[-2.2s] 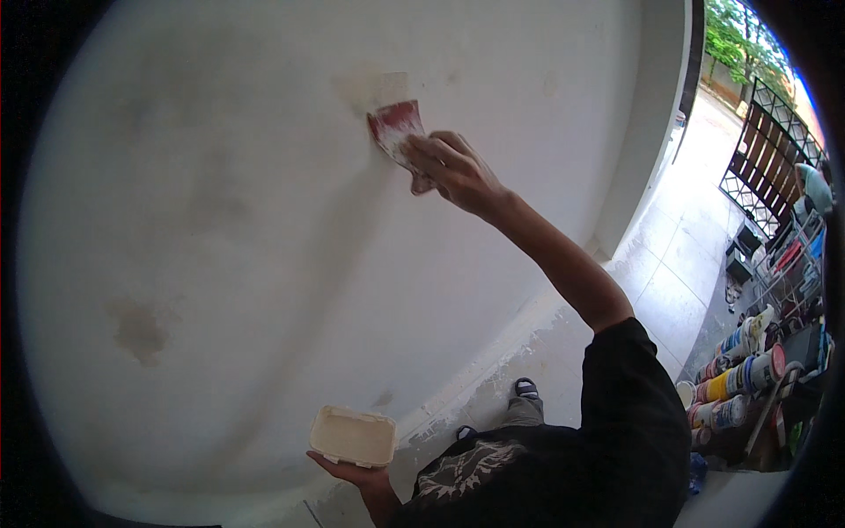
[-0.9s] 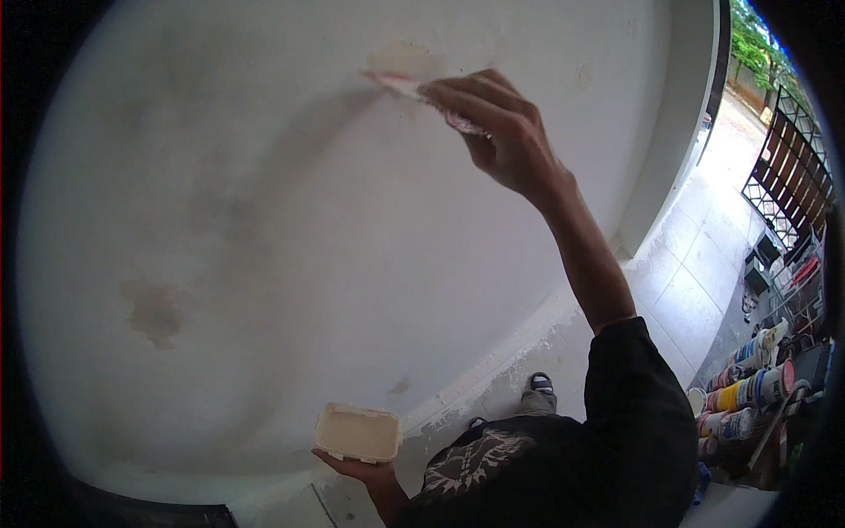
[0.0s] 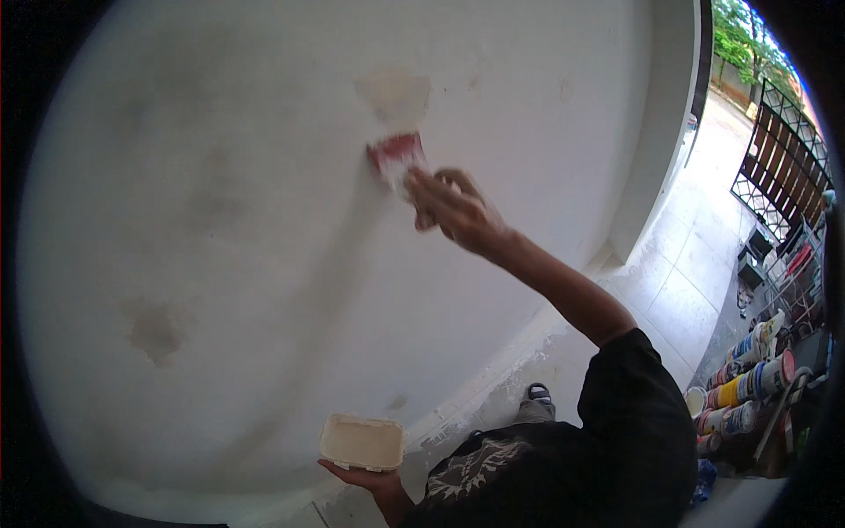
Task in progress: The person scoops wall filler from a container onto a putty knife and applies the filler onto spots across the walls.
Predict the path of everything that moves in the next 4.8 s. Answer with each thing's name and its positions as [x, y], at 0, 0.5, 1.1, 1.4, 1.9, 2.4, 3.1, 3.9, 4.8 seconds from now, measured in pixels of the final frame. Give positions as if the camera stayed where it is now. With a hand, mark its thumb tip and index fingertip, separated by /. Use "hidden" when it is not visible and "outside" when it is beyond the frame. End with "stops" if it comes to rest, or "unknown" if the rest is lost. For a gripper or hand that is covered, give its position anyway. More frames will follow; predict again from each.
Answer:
red putty knife: [403, 166] [394, 194] [434, 109] [402, 109] [408, 89] [449, 120] [433, 84] [408, 120] [421, 271]
white rectangular filler container: [362, 444] [360, 443] [356, 446] [361, 443] [362, 442] [371, 448] [406, 453] [456, 456] [412, 488]
left hand: [319, 462]/[332, 429] [318, 462]/[329, 430] [313, 465]/[324, 433] [317, 462]/[328, 430] [320, 461]/[332, 430] [328, 469]/[340, 438] [366, 486]/[371, 451] [430, 497]/[416, 463] [376, 523]/[370, 488]
right hand: [429, 207]/[412, 184] [423, 213]/[407, 194] [445, 130]/[443, 115] [425, 151]/[420, 121] [435, 150]/[422, 119] [482, 159]/[462, 142] [475, 97]/[457, 88] [444, 148]/[428, 134] [439, 278]/[422, 271]

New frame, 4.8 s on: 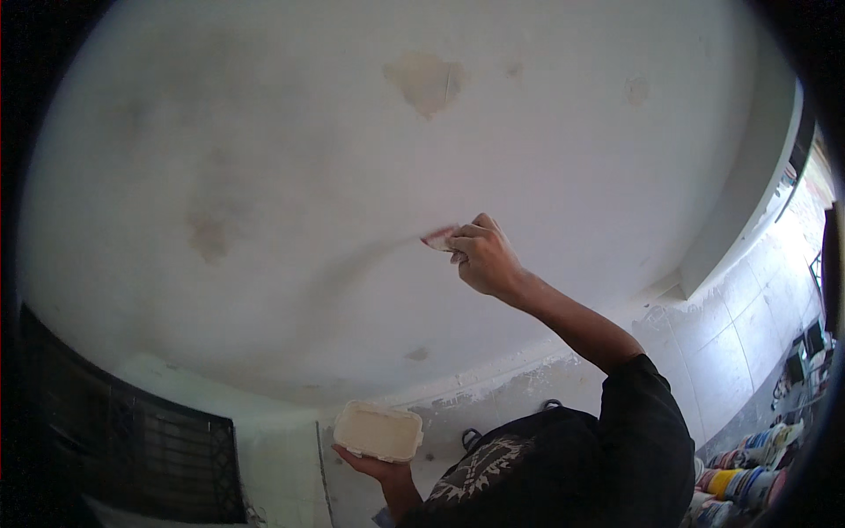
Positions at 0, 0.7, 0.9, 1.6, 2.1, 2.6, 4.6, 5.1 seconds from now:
red putty knife: [446, 239] [484, 89] [564, 90] [442, 70] [395, 122] [413, 108] [563, 71] [541, 67]
white rectangular filler container: [378, 432] [329, 417] [329, 414] [321, 410] [326, 406] [323, 404] [312, 411] [344, 399]
left hand: [332, 448]/[344, 417] [289, 422]/[309, 397] [288, 419]/[308, 394] [283, 414]/[303, 390] [287, 409]/[309, 386] [285, 407]/[307, 385] [274, 417]/[294, 392] [302, 407]/[321, 382]
right hand: [462, 250]/[447, 239] [510, 95]/[506, 96] [573, 100]/[568, 103] [437, 109]/[428, 78] [412, 154]/[402, 131] [412, 143]/[400, 115] [590, 77]/[588, 79] [567, 72]/[562, 75]

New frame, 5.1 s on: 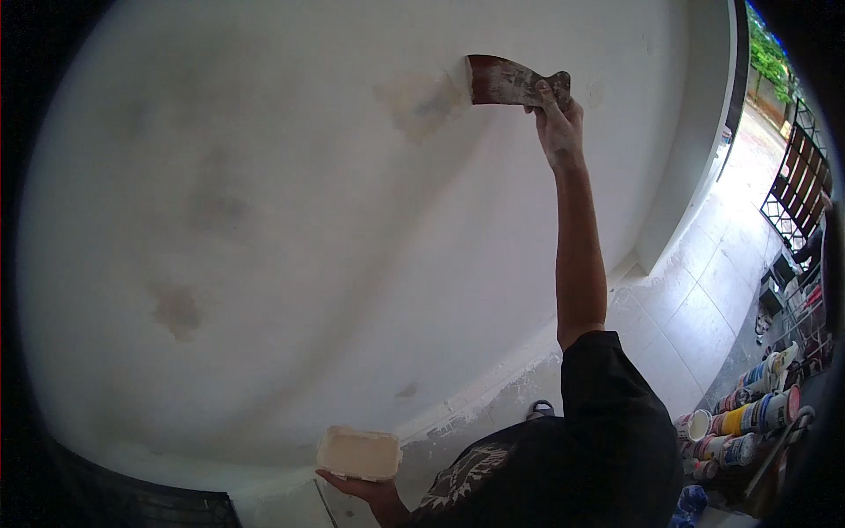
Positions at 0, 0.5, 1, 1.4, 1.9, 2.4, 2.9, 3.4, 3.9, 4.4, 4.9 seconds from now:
red putty knife: [512, 83] [496, 84] [492, 81] [481, 97] [437, 121] [474, 96] [398, 147] [404, 149] [398, 173] [441, 104] [480, 96]
white rectangular filler container: [359, 454] [367, 444] [376, 439] [377, 436] [362, 457] [354, 456] [358, 448] [356, 458] [361, 456] stops
left hand: [318, 473]/[328, 442] [325, 461]/[338, 429] [332, 455]/[346, 422] [332, 452]/[345, 421] [322, 477]/[331, 443] [313, 477]/[321, 445] [317, 466]/[328, 433] [317, 477]/[325, 446] [320, 476]/[328, 444] unknown
right hand: [538, 86]/[533, 89] [524, 84]/[515, 94] [519, 77]/[514, 96] [494, 103]/[488, 93] [428, 164]/[426, 130] [473, 132]/[471, 106] [409, 188]/[390, 156] [413, 191]/[403, 154] [415, 214]/[396, 180] [475, 106]/[476, 106] [488, 124]/[485, 104]

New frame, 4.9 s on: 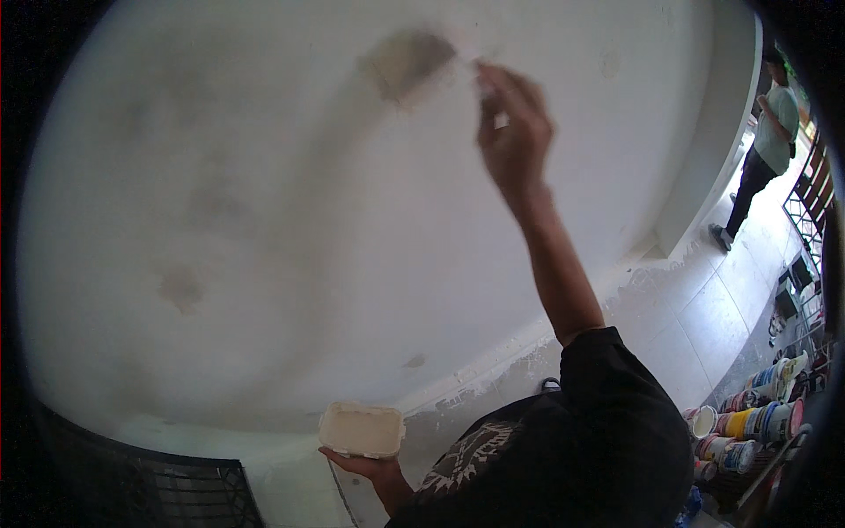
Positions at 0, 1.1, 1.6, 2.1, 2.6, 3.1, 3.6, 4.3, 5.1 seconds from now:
red putty knife: [473, 66] [413, 47] [450, 38] [467, 27] [502, 268] [623, 442] [621, 486] [700, 439] [764, 380]
white rectangular filler container: [360, 430] [361, 426] [356, 431] [374, 428] [377, 430] [452, 386] [645, 320] [747, 310] [794, 249]
left hand: [321, 448]/[331, 417] [321, 449]/[329, 416] [315, 454]/[328, 423] [328, 445]/[346, 415] [333, 447]/[349, 417] [404, 382]/[440, 355] [628, 292]/[644, 286] [743, 273]/[753, 289] [791, 225]/[797, 240]
right hand: [483, 95]/[478, 74] [470, 91]/[439, 63] [488, 93]/[464, 71] [495, 81]/[473, 58] [520, 281]/[515, 273] [630, 435]/[626, 442] [627, 474]/[619, 478] [618, 511]/[608, 518] [765, 392]/[763, 392]

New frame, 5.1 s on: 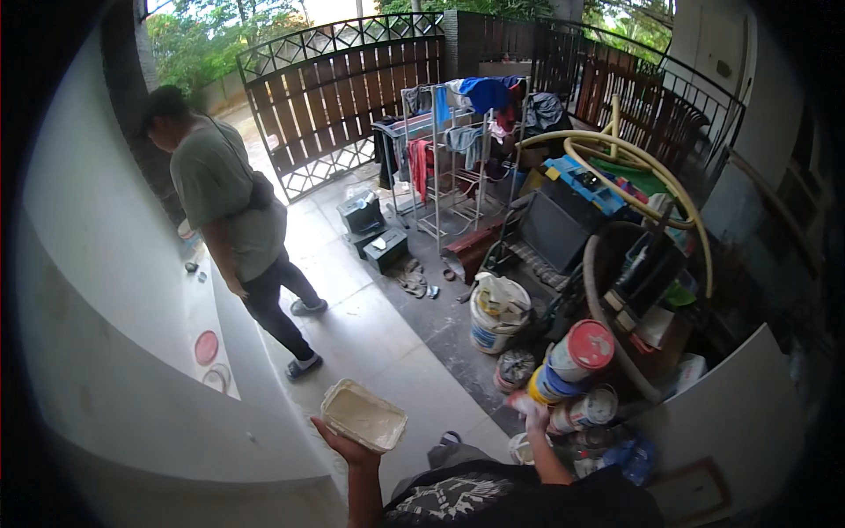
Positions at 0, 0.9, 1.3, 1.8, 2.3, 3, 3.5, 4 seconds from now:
red putty knife: [524, 404] [504, 308] [436, 210] [378, 182] [346, 164] [327, 106] [353, 84] [380, 74]
white rectangular filler container: [363, 416] [363, 192] [345, 165] [298, 175] [274, 155] [296, 120] [342, 99] [371, 91]
left hand: [320, 413]/[345, 386] [328, 190]/[352, 182] [319, 165]/[337, 158] [277, 175]/[286, 173] [259, 152]/[265, 156] [285, 119]/[294, 116] [335, 96]/[344, 95] [363, 87]/[371, 88]
right hand: [542, 405]/[540, 405] [505, 307]/[503, 307] [441, 209]/[440, 210] [381, 181]/[380, 184] [348, 165]/[346, 164] [330, 108]/[329, 108] [354, 86]/[362, 81] [385, 75]/[386, 74]

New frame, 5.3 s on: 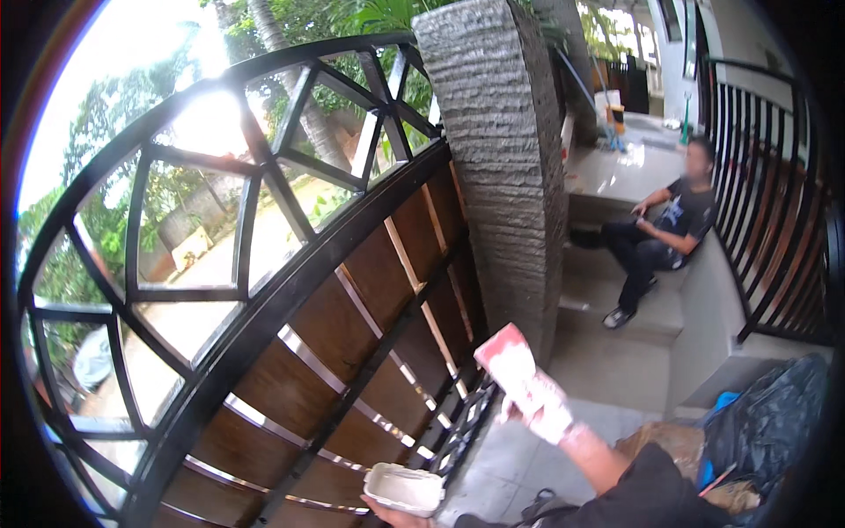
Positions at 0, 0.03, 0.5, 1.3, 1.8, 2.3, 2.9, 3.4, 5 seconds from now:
red putty knife: [512, 364] [515, 351] [548, 248] [571, 159] [565, 168] [559, 170] [557, 161] [550, 164] [549, 166]
white rectangular filler container: [404, 490] [405, 489] [407, 425] [490, 370] [482, 365] [486, 366] [495, 361] [493, 370] [499, 360]
left hand: [363, 499]/[380, 473] [365, 499]/[382, 473] [362, 433]/[383, 402] [467, 390]/[462, 363] [458, 381]/[454, 356] [462, 380]/[458, 356] [472, 375]/[468, 350] [470, 384]/[465, 359] [476, 373]/[469, 349]
right hand: [533, 378]/[514, 372] [539, 362]/[520, 358] [554, 268]/[546, 258] [581, 171]/[566, 164] [575, 178]/[562, 178] [569, 180]/[570, 162] [567, 184]/[566, 157] [559, 187]/[560, 161] [557, 192]/[558, 164]

